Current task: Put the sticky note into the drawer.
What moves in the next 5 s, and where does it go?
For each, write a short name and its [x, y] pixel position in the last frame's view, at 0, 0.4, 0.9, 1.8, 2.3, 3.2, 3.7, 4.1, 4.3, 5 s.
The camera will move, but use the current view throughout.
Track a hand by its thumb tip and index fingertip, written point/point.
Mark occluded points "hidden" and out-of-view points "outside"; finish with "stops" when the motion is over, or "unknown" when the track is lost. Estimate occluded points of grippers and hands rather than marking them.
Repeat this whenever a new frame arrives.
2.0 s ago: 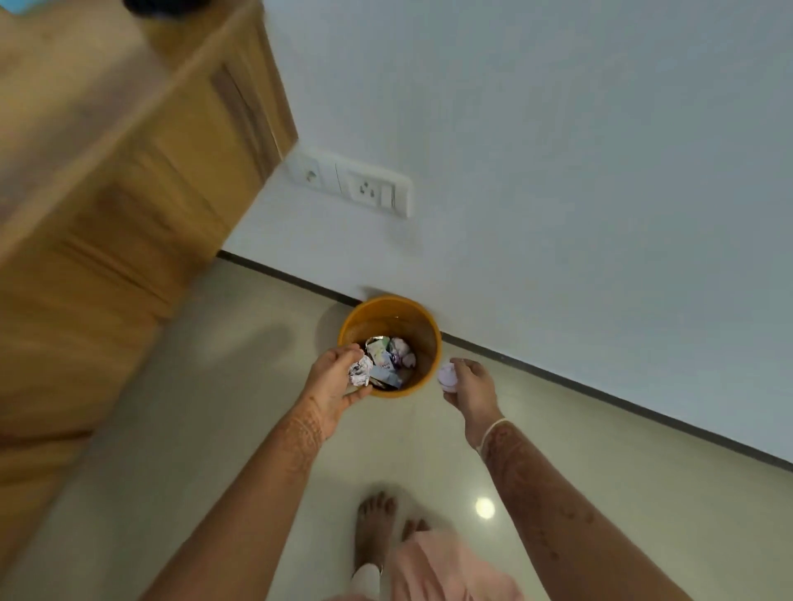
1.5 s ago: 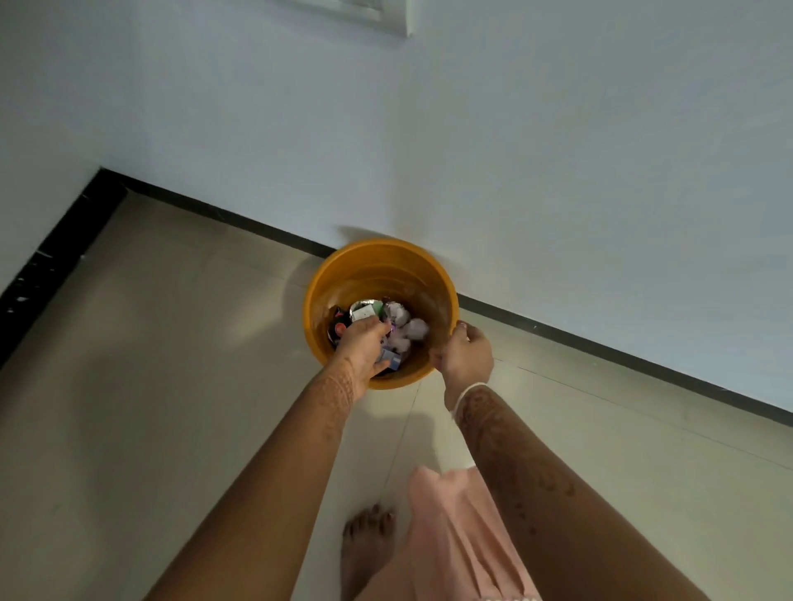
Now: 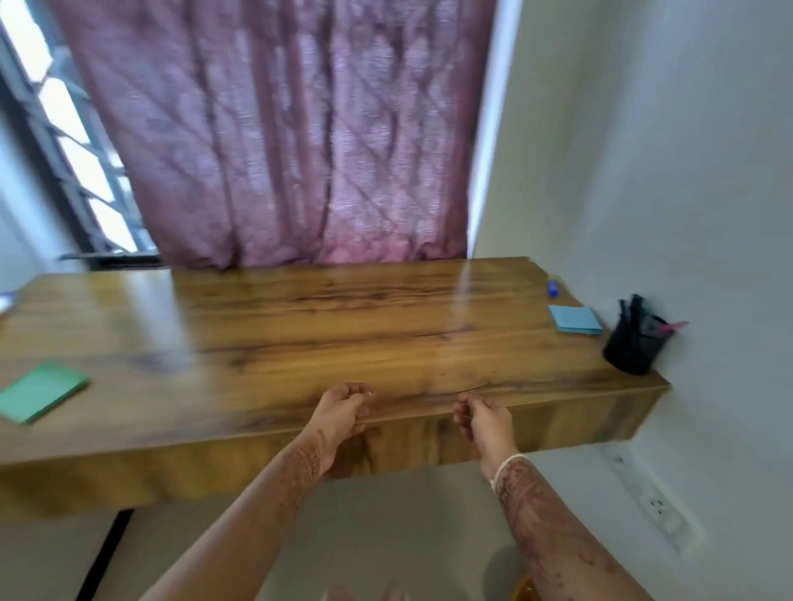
wooden desk drawer: [161, 475] [161, 475] [161, 475] [185, 483] [175, 509] [36, 590] outside [11, 597] stops
left hand: [367, 396]/[375, 393] [212, 485]/[224, 476] [102, 492]/[107, 460] [68, 456]/[100, 431] [68, 475]/[90, 431] outside outside outside outside [16, 399]/[10, 389]
right hand: [470, 406]/[460, 400] [346, 450]/[333, 447] [222, 490]/[215, 491] [193, 483]/[173, 479] [186, 532]/[169, 532] outside outside outside outside/[5, 436] [13, 417]/[83, 364]

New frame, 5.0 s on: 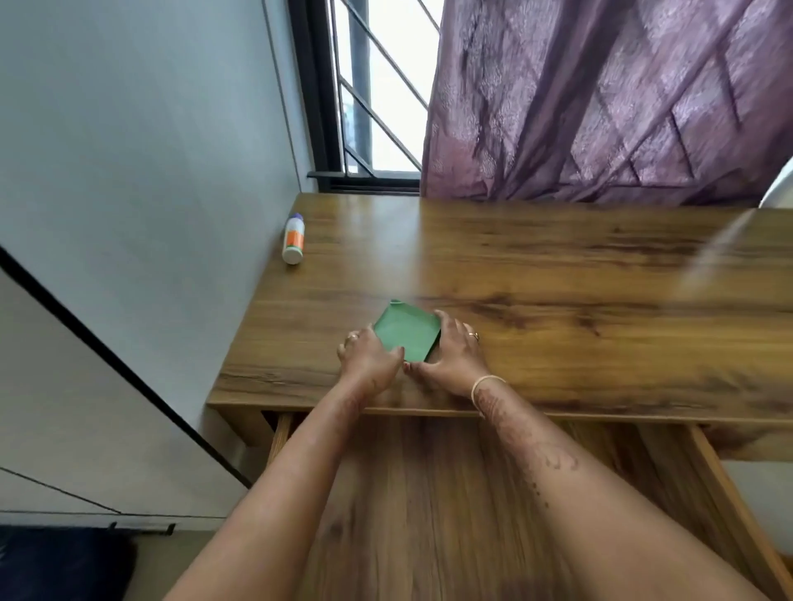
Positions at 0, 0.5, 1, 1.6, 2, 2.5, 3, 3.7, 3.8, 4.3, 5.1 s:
green sticky note pad: [406, 331] [502, 387] [682, 570] [669, 566] [671, 570] [679, 576] stops
left hand: [398, 343]/[371, 327] [471, 374]/[465, 370] [665, 561]/[625, 528] [643, 559]/[644, 558] [668, 591]/[649, 570] [670, 553]/[628, 517] outside/[791, 439] outside outside outside outside
right hand: [403, 361]/[439, 309] [516, 440]/[541, 349] outside/[766, 541] outside/[782, 567] outside/[782, 568] outside/[785, 557] outside outside outside outside outside

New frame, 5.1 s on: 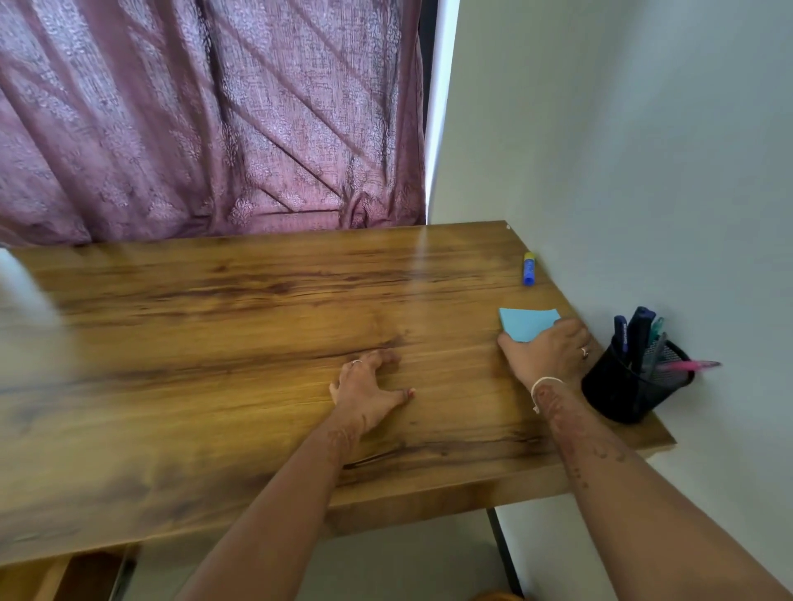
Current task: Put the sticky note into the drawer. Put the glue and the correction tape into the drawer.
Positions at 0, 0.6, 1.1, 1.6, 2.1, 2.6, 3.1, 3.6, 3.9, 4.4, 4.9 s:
blue sticky note pad: [530, 326] [363, 385] [95, 527] outside outside outside outside outside stops
left hand: [416, 386]/[400, 355] [347, 397]/[357, 397] [64, 547]/[93, 513] outside outside outside outside outside outside outside outside
right hand: [500, 337]/[562, 328] [326, 405]/[401, 382] outside/[138, 528] outside outside outside outside outside outside outside outside

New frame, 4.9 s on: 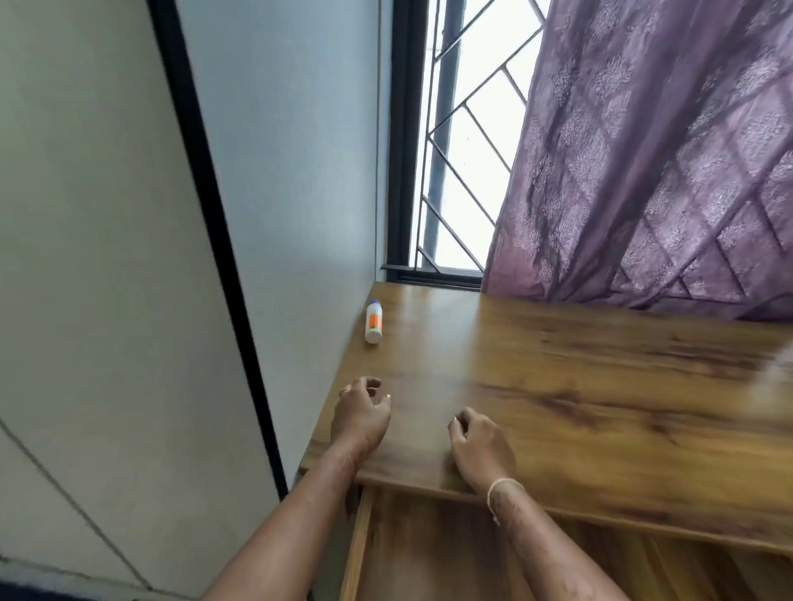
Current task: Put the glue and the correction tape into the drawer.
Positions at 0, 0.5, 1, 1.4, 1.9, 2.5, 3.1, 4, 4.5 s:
white and orange glue bottle: [373, 321] [373, 321] [380, 315] [431, 356] [625, 435] outside outside outside outside
left hand: [387, 394]/[381, 383] [392, 334]/[383, 316] [398, 324]/[393, 320] [435, 356]/[434, 359] [633, 458]/[637, 453] outside outside outside outside
right hand: [455, 420]/[459, 439] [455, 401]/[459, 412] [454, 397]/[457, 408] [461, 408]/[467, 416] [689, 484]/[689, 496] outside outside outside outside

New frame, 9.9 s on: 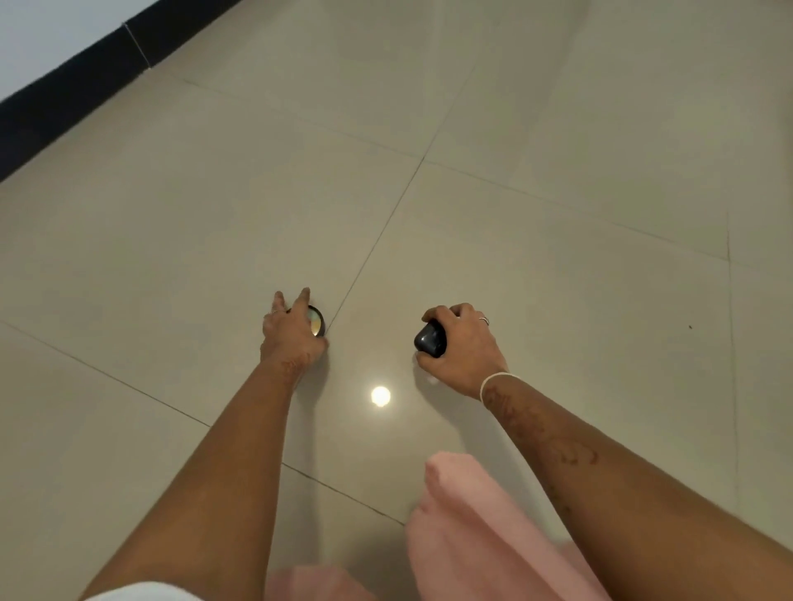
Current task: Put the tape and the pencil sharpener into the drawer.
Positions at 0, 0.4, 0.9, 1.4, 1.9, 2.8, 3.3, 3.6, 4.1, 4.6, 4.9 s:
round black case with colorful label: [309, 322] [278, 308] hidden hidden hidden hidden hidden hidden hidden hidden hidden
small glossy black case: [431, 338] [381, 304] hidden hidden hidden hidden hidden hidden hidden hidden hidden
left hand: [324, 338]/[302, 290] [312, 306]/[263, 296] unknown
right hand: [419, 354]/[425, 317] [357, 330]/[376, 282] unknown

